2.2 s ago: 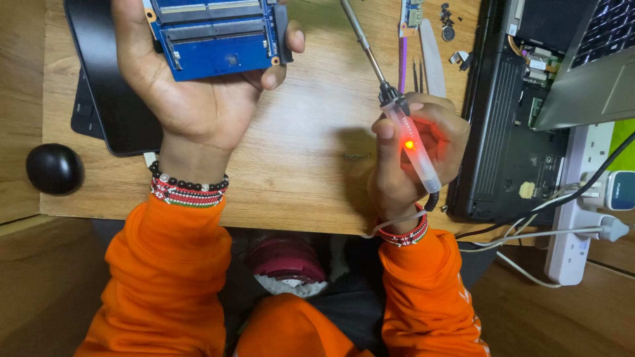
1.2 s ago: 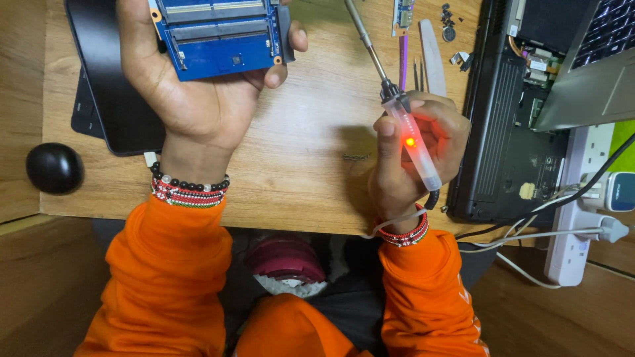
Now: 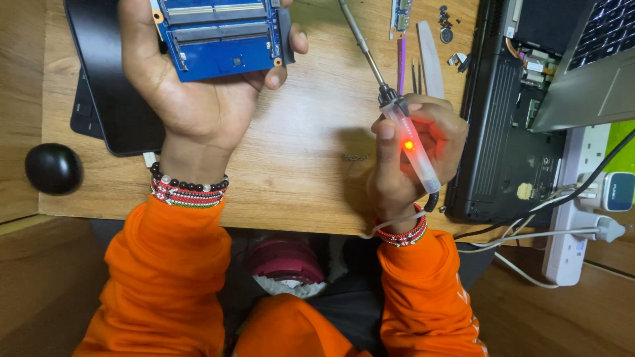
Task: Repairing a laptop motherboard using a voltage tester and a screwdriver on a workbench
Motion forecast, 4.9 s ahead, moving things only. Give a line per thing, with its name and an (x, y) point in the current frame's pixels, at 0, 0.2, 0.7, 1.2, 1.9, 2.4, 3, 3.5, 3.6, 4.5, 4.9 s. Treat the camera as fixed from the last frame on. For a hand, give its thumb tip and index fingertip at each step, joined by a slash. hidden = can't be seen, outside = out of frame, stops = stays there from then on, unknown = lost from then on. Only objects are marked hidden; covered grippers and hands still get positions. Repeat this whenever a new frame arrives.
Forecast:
blue laptop motherboard: (224, 30) (224, 30) (226, 30) (236, 29) (277, 27) (292, 26) (278, 5) (291, 5) (297, 16) (332, 48) (313, 54)
soldering iron with glowing red translucent handle: (392, 104) (391, 103) (390, 101) (398, 101) (411, 97) (431, 92) (484, 79) (464, 64) (465, 65) (459, 62) (478, 61)
curved gray nail file: (430, 60) (430, 60) (430, 60) (430, 60) (430, 60) (430, 60) (430, 60) (430, 60) (430, 60) (494, 39) (500, 46)
left hand: outside outside outside outside outside/(297, 15) (268, 17)/(283, 26) (246, 8)/outside (285, 54)/outside (289, 69)/outside (302, 78)/(280, 32) (314, 77)/(300, 45)
right hand: (389, 123)/(411, 114) (388, 122)/(409, 114) (386, 120)/(410, 111) (396, 119)/(417, 110) (409, 112)/(428, 107) (426, 110)/(443, 100) (425, 79)/(436, 64) (427, 92)/(429, 68) (447, 103)/(427, 76) (431, 83)/(425, 83) (451, 79)/(440, 47)

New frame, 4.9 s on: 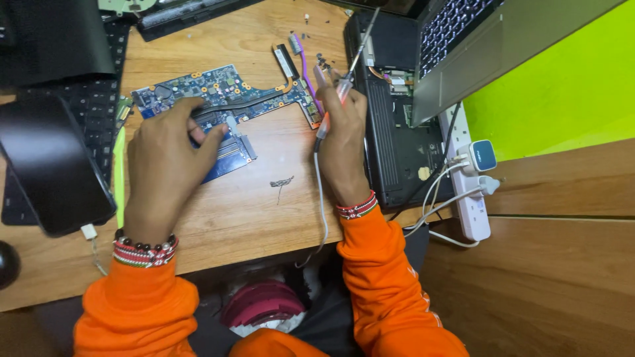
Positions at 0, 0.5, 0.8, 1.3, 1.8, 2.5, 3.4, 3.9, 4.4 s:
soldering iron with glowing red translucent handle: (343, 89) (339, 112) (332, 138) (298, 118) (293, 126) (289, 132) (278, 141) (290, 135) (303, 125)
curved gray nail file: (323, 81) (257, 108) (253, 130) (224, 86) (181, 56) (191, 57) stops
left hand: (222, 129)/(204, 106) (239, 115)/(247, 107) (218, 105)/(237, 131) (205, 102)/(215, 96) (168, 88)/(186, 75) (165, 87)/(187, 76) (164, 84)/(185, 85) stops
right hand: (330, 106)/(313, 85) (294, 121)/(294, 132) (285, 143)/(288, 158) (276, 166)/(270, 127) (293, 138)/(300, 121) (289, 134)/(305, 131) (278, 151)/(293, 148) (290, 144)/(299, 141) (297, 131)/(317, 129)

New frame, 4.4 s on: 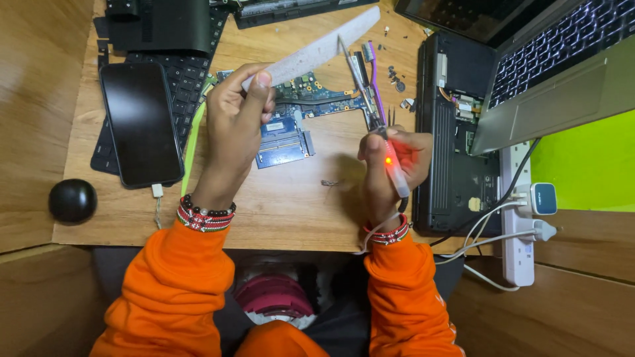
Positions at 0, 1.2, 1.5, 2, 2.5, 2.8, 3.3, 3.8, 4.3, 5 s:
soldering iron with glowing red translucent handle: (380, 134) (384, 127) (383, 126) (381, 126) (420, 123) (422, 132) (423, 139) (425, 140) (384, 172) (349, 200)
curved gray nail file: (314, 55) (312, 55) (312, 53) (310, 50) (301, 47) (301, 51) (305, 58) stops
left hand: (267, 75)/(281, 78) (266, 74)/(279, 76) (263, 72)/(281, 68) (261, 72)/(280, 67) (254, 70)/(273, 65) (255, 72)/(274, 67) (259, 76)/(278, 72) (262, 77)/(280, 71) (260, 77)/(277, 74) (262, 80)/(280, 79)
right hand: (374, 138)/(392, 140) (377, 133)/(393, 137) (376, 131)/(391, 132) (373, 132)/(390, 133) (440, 126)/(427, 126) (433, 139)/(409, 115) (443, 133)/(415, 115) (443, 132)/(419, 122) (358, 187)/(368, 197) (335, 203)/(334, 213)

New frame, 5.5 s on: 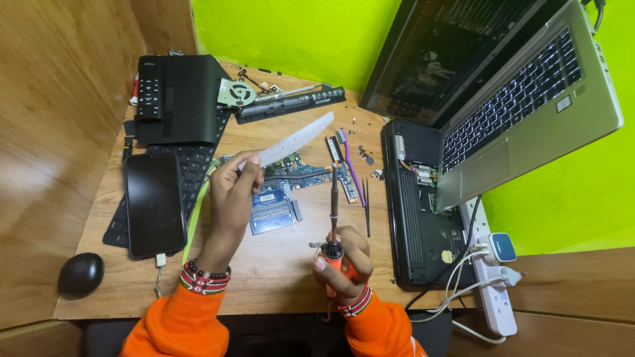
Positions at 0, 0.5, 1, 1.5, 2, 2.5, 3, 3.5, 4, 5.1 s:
soldering iron with glowing red translucent handle: (334, 251) (335, 230) (352, 183) (320, 180) (326, 205) (325, 207) (326, 207) (329, 210) (330, 207) (327, 205)
curved gray nail file: (289, 145) (268, 120) (303, 188) (277, 179) (570, 221) (517, 148) (429, 152) (411, 148) (426, 143) (412, 146)
left hand: (257, 158)/(270, 160) (275, 169)/(275, 161) (336, 227)/(344, 198) (319, 212)/(322, 187) (323, 215)/(325, 198) (322, 212)/(330, 202) (329, 217)/(332, 198) stops
right hand: (326, 249)/(320, 262) (330, 238)/(321, 242) (331, 204)/(347, 189) (327, 219)/(325, 199) (483, 232)/(500, 220) (470, 196)/(490, 182) (456, 198)/(459, 170) (441, 180)/(445, 160) (453, 179)/(459, 158) (445, 182)/(447, 159)

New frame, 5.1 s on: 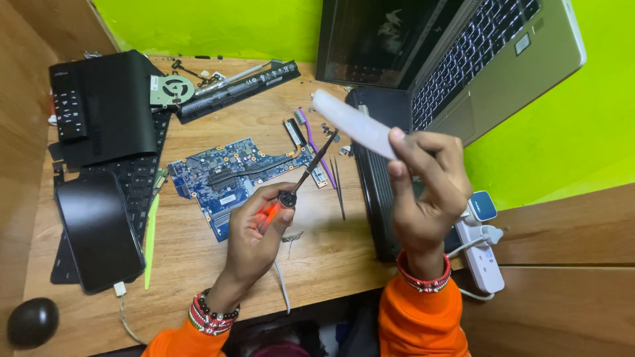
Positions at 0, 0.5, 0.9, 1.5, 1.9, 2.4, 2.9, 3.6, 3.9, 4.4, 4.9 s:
curved gray nail file: (357, 125) (347, 143) (352, 135) (347, 150) (346, 155) (347, 143) (345, 136) (362, 119) (366, 117) (384, 117) (366, 128)
left hand: (293, 209)/(297, 189) (295, 210)/(295, 191) (293, 211)/(293, 189) (293, 212)/(290, 190) (296, 214)/(291, 192) (293, 212)/(287, 191) (290, 212)/(289, 192) (291, 215)/(291, 194) (287, 216)/(291, 194) (279, 215)/(303, 195) (278, 220)/(307, 202)
right hand: (398, 161)/(398, 133) (383, 159)/(382, 138) (390, 154)/(385, 133) (384, 168)/(378, 144) (381, 168)/(374, 146) (382, 157)/(375, 135) (386, 160)/(380, 138) (401, 154)/(395, 127) (403, 153)/(398, 125) (413, 160)/(420, 135) (402, 170)/(409, 147)

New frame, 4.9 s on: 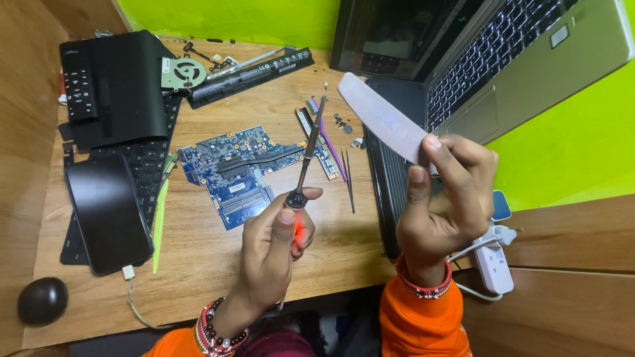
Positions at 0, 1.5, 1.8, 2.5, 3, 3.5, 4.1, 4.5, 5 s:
soldering iron with glowing red translucent handle: (296, 200) (307, 200) (315, 205) (314, 212) (331, 223) (313, 213) (311, 212) (306, 212) (312, 213)
curved gray nail file: (385, 119) (402, 109) (374, 133) (402, 118) (378, 139) (392, 139) (408, 106) (405, 114) (344, 142)
left hand: (289, 212)/(318, 194) (303, 213)/(322, 195) (317, 222)/(323, 195) (301, 215)/(341, 218) (316, 221)/(353, 240) (300, 210)/(338, 232) (297, 210)/(334, 231) (294, 210)/(328, 237) (300, 210)/(334, 238)
right hand: (422, 165)/(430, 141) (429, 136)/(432, 121) (411, 145)/(405, 135) (431, 145)/(434, 130) (410, 148)/(409, 140) (424, 155)/(420, 141) (438, 134)/(437, 120) (413, 153)/(432, 129) (366, 159)/(378, 142)

